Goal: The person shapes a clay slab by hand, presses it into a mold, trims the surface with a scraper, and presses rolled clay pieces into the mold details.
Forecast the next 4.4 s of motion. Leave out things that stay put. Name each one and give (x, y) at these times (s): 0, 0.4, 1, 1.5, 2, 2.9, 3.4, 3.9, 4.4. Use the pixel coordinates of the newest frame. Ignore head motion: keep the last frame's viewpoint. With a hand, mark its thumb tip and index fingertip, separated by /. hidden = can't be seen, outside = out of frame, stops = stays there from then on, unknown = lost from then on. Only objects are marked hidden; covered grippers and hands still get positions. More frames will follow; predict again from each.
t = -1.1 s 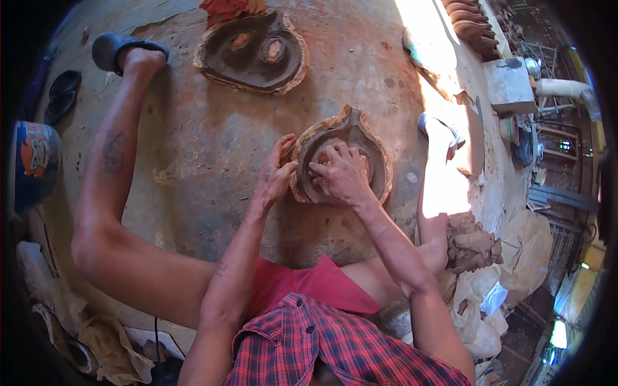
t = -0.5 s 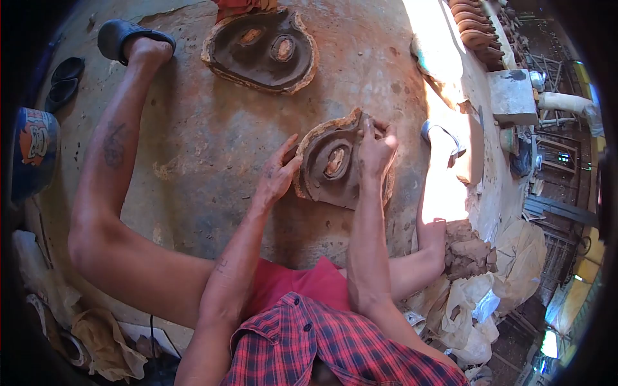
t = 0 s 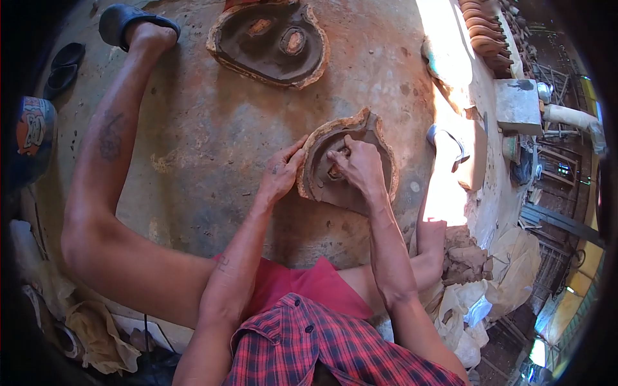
left hand: (301, 152)/(304, 140) (302, 150)/(305, 137) (303, 148)/(307, 137) (301, 150)/(303, 137) (302, 149)/(305, 136) (311, 134)/(316, 124) stops
right hand: (330, 155)/(344, 143) (323, 173)/(328, 151) (365, 177)/(372, 179) (323, 177)/(361, 155) (338, 186)/(366, 132) (341, 190)/(359, 143) (316, 198)/(360, 167) (374, 178)/(387, 183) (351, 171)/(370, 148)

